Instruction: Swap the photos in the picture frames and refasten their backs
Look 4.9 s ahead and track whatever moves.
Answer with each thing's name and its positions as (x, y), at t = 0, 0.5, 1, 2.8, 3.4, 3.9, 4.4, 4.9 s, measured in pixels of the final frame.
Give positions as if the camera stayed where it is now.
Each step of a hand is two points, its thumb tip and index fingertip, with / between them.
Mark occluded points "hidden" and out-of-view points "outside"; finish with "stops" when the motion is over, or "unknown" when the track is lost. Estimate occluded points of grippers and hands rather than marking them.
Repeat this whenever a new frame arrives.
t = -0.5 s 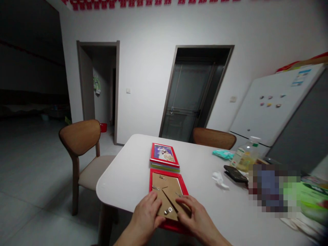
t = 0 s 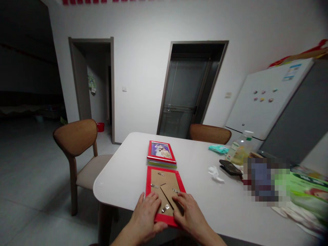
red picture frame: (166, 195) (162, 193) (162, 191) (163, 193) (164, 195) (164, 195) (159, 183) (168, 193)
left hand: (167, 230)/(162, 203) (161, 225)/(159, 207) (160, 224)/(158, 208) (159, 227)/(157, 202) (158, 226)/(156, 205) (164, 227)/(166, 206) (161, 194)/(156, 183) (155, 213)/(147, 191)
right hand: (179, 211)/(173, 199) (171, 206)/(165, 198) (166, 224)/(160, 215) (150, 186)/(150, 192) (157, 170)/(159, 171) (166, 167)/(166, 170) (168, 183)/(165, 178) (178, 184)/(177, 177)

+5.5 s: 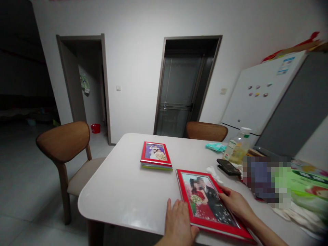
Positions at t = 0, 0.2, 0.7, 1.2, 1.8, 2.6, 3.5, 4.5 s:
red picture frame: (156, 153) (156, 153) (155, 152) (146, 171) (154, 205) (150, 203) (147, 205) (150, 204)
purple wedding photo with cream insert: (156, 152) (156, 152) (156, 151) (148, 170) hidden hidden hidden hidden
left hand: (200, 229)/(190, 202) (204, 220)/(194, 196) (151, 180)/(146, 176) (142, 183)/(140, 175) (164, 243)/(171, 235) (140, 245)/(143, 232) (138, 245)/(141, 229) (140, 245)/(143, 228)
right hand: (219, 193)/(214, 184) (222, 189)/(219, 184) (154, 164)/(153, 161) (148, 187)/(148, 175) (168, 203)/(162, 192) (163, 194)/(160, 195) (135, 195)/(134, 196) (150, 208)/(150, 200)

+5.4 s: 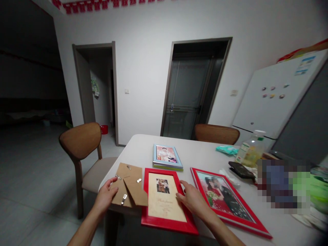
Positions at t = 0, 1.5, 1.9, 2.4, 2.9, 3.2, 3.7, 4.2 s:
red picture frame: (166, 198) (173, 201) stops
purple wedding photo with cream insert: (166, 196) (145, 192) (146, 194) (143, 187) (170, 189) (178, 197) (173, 197) (170, 198)
left hand: (118, 187)/(118, 179) (129, 201)/(130, 193) (137, 211)/(140, 198) (142, 206)/(151, 189) (161, 196)/(157, 183) (161, 216)/(163, 199) (168, 236)/(172, 214) (118, 216)/(121, 194)
right hand: (181, 192)/(179, 180) (187, 194)/(186, 184) (185, 193)/(182, 186) (154, 181)/(158, 168) (181, 188)/(176, 178) (186, 186)/(178, 179) (181, 186)/(178, 185) (154, 190)/(153, 183)

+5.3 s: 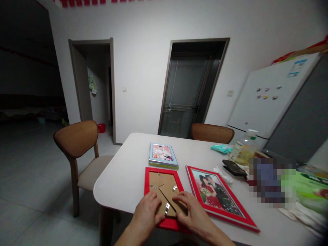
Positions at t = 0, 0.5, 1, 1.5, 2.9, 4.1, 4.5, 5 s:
red picture frame: (166, 195) (163, 194) (163, 193) (164, 194) (163, 193) (222, 189) (222, 192) (220, 193)
left hand: (163, 217)/(163, 205) (161, 233)/(160, 209) (160, 232)/(158, 211) (161, 231)/(158, 206) (157, 229)/(156, 201) (203, 202)/(200, 187) (203, 212)/(206, 195) (166, 191)/(164, 180)
right hand: (181, 213)/(173, 200) (171, 214)/(164, 207) (168, 224)/(162, 217) (173, 189)/(173, 195) (158, 169)/(159, 167) (232, 187)/(225, 180) (232, 189)/(228, 187) (167, 168)/(166, 159)

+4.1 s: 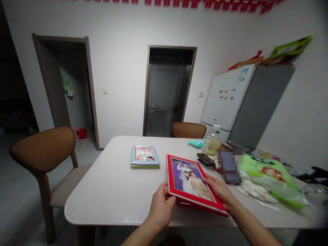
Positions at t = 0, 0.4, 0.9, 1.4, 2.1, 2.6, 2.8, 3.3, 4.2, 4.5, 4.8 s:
light blue picture frame: (145, 154) (145, 154) (144, 155) (132, 166) (139, 199) (139, 201) (139, 201) (136, 200) (136, 201) (138, 201) (139, 200)
pink wedding photo with cream insert: (145, 154) (145, 154) (144, 154) (134, 165) hidden hidden hidden hidden hidden hidden hidden
left hand: (176, 199)/(174, 184) (178, 208)/(180, 191) (144, 194)/(143, 183) (128, 178)/(129, 174) (147, 229)/(152, 215) (129, 239)/(132, 225) (130, 238)/(132, 226) (129, 239)/(131, 226) (129, 238)/(132, 224) (130, 238)/(132, 224) (130, 235)/(133, 222)
right hand: (201, 179)/(196, 173) (203, 180)/(200, 178) (147, 170)/(145, 161) (135, 181)/(133, 176) (153, 195)/(149, 187) (154, 199)/(151, 189) (152, 193)/(149, 193) (139, 218)/(134, 216) (125, 196)/(124, 199) (132, 183)/(132, 183) (134, 180)/(134, 181)

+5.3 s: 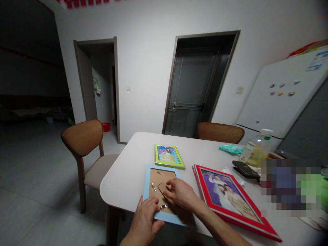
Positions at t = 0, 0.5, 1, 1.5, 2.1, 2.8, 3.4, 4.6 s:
light blue picture frame: (168, 195) (173, 214) (166, 192) (170, 188) (169, 196) stops
brown frame backing board: (166, 192) (165, 186) (131, 182) (126, 184) stops
pink wedding photo with cream insert: hidden hidden (165, 191) (168, 184) (139, 186) (143, 189) (158, 185) (163, 193)
left hand: (159, 224)/(161, 211) (151, 188)/(148, 178) (117, 183)/(116, 178) (171, 207)/(168, 185) (128, 194)/(126, 186) (136, 215)/(147, 198) (152, 192)/(151, 183) (156, 216)/(166, 206)
right hand: (165, 191)/(166, 185) (166, 188)/(164, 180) (182, 193)/(181, 182) (182, 182)/(184, 167) (184, 193)/(183, 182) (161, 193)/(156, 183) (170, 181)/(173, 173) (166, 189)/(165, 182)

